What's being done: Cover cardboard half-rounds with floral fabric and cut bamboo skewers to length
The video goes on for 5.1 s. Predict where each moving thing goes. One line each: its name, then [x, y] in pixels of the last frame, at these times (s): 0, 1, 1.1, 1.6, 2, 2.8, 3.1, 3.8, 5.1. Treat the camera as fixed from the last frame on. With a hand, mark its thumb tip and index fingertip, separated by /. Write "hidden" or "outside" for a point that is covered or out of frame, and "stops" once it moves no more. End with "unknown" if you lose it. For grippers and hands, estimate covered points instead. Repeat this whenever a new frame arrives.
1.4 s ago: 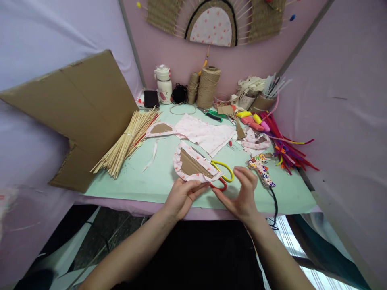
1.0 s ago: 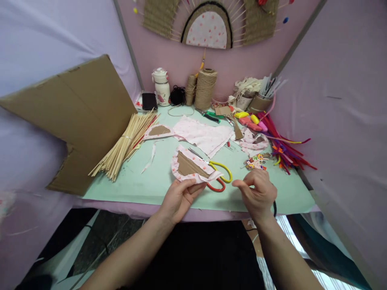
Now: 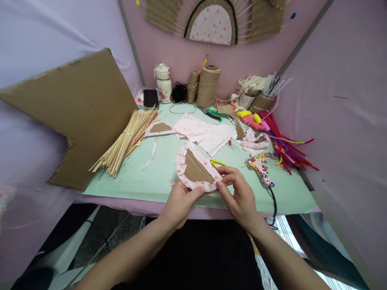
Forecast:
cardboard half-round wrapped in floral fabric: [197, 169] [199, 171] [197, 171] [198, 166] [198, 163] [207, 166] [207, 165] [208, 164] [202, 165]
left hand: [205, 189]/[203, 174] [204, 192]/[205, 177] [202, 191]/[204, 175] [203, 185]/[200, 177] [199, 181]/[196, 179] [199, 185]/[200, 186] [198, 185]/[200, 185] [199, 183]/[203, 188] [190, 172]/[192, 176]
right hand: [216, 185]/[217, 188] [213, 176]/[210, 171] [214, 179]/[210, 171] [204, 182]/[206, 174] [204, 186]/[209, 173] [207, 177]/[208, 181] [198, 181]/[199, 185] [203, 179]/[204, 183] [198, 192]/[205, 176]

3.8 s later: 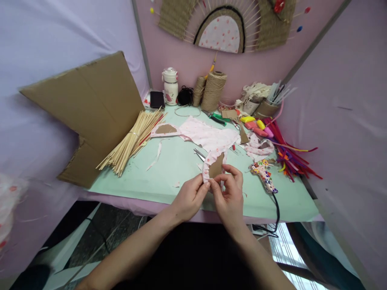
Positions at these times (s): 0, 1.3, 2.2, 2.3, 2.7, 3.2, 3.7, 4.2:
left hand: [205, 185]/[208, 190] [196, 174]/[198, 178] [192, 168]/[200, 176] [188, 166]/[202, 173] [193, 168]/[203, 171] unknown
right hand: [209, 182]/[210, 185] [204, 194]/[212, 179] [211, 179]/[210, 185] [211, 179]/[209, 185] [206, 181]/[205, 187] [207, 181]/[207, 188] [214, 179]/[215, 184] [215, 177]/[215, 183]

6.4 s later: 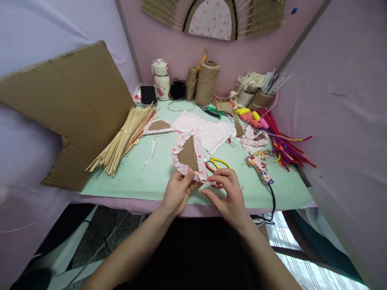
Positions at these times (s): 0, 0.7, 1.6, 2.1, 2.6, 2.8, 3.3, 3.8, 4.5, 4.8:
cardboard half-round wrapped in floral fabric: [190, 155] [192, 156] [179, 150] [164, 151] [143, 138] [146, 140] [147, 143] stops
scissors with red and yellow handles: [211, 164] [211, 164] [211, 164] [208, 162] [213, 193] [200, 199] [192, 195] [193, 194] [192, 195] [189, 193]
left hand: [191, 172]/[191, 171] [193, 173]/[191, 174] [183, 169]/[180, 169] [175, 167]/[171, 164] [159, 151]/[156, 149] [162, 154]/[159, 153] [164, 157]/[160, 159] [164, 157]/[160, 159] stops
right hand: [201, 193]/[203, 182] [204, 188]/[203, 189] [244, 173]/[245, 171] [211, 172]/[215, 175] [206, 212]/[201, 194] [197, 223]/[193, 204] [196, 207]/[190, 204] [196, 204]/[193, 206] [193, 207]/[189, 205] [189, 203]/[187, 205]

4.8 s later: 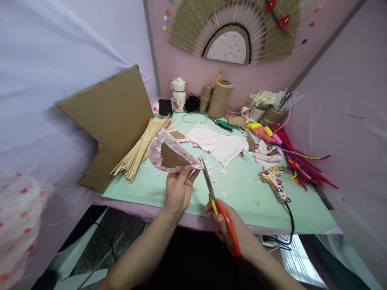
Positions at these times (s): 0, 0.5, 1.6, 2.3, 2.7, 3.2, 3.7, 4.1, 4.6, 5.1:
cardboard half-round wrapped in floral fabric: [171, 154] [171, 153] [193, 158] [205, 164] [212, 169] [214, 171] [212, 169] [208, 163] [194, 159] [194, 159]
scissors with red and yellow handles: [216, 204] [216, 204] [230, 173] stops
floral-patterned hot glue gun: [274, 180] [274, 180] [274, 180] [274, 180] [274, 180] [274, 180] [274, 180] [274, 180] [276, 176] [256, 197]
left hand: [184, 168]/[180, 171] [185, 168]/[181, 169] [197, 173]/[197, 170] [210, 182]/[208, 180] [215, 187]/[213, 183] [219, 193]/[215, 185] [218, 192]/[213, 181] [205, 178]/[207, 180] [194, 174]/[194, 176] [194, 177]/[192, 177]
right hand: [211, 214]/[204, 217] [208, 211]/[209, 222] [218, 191]/[220, 180] [214, 188]/[213, 189] [214, 188]/[220, 185] [226, 182]/[222, 194] [218, 192]/[220, 195] [249, 181]/[247, 178] [269, 182]/[273, 180] [252, 212]/[250, 215]

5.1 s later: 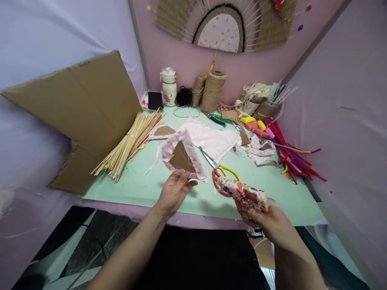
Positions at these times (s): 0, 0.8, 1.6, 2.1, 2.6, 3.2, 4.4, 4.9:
floral-patterned hot glue gun: [245, 195] [227, 200] [229, 195] [226, 198] [224, 196] [223, 193] stops
left hand: [182, 175]/[181, 175] [184, 175]/[185, 172] [185, 176]/[186, 175] [185, 177]/[186, 174] [187, 178]/[188, 177] [190, 178]/[192, 175] stops
right hand: [241, 210]/[239, 213] [221, 213]/[216, 201] [222, 210]/[217, 195] [220, 211]/[215, 200] [218, 209]/[214, 198] [218, 202]/[219, 205] [217, 201]/[215, 200] [218, 201]/[216, 201]

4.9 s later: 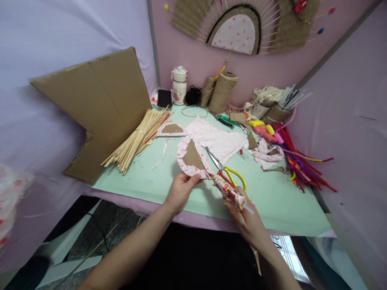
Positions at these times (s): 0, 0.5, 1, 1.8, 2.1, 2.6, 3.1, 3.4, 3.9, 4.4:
floral-patterned hot glue gun: [230, 193] [240, 191] [267, 183] [264, 178] [264, 178] [264, 178] [264, 178] [264, 178] [263, 177] [275, 197]
left hand: [197, 176]/[198, 173] [194, 174]/[194, 171] [197, 178]/[199, 177] [197, 178]/[198, 178] [196, 178]/[198, 180] [198, 180]/[202, 180] [199, 180]/[202, 181] [198, 181]/[200, 181] [197, 181]/[198, 184] [196, 180]/[197, 181]
right hand: [223, 202]/[221, 202] [232, 200]/[232, 204] [254, 189]/[252, 185] [208, 186]/[209, 185] [208, 202]/[209, 197] [218, 199]/[213, 187] [222, 200]/[220, 187] [234, 197]/[245, 195] [254, 184]/[265, 178] [269, 207]/[259, 213]

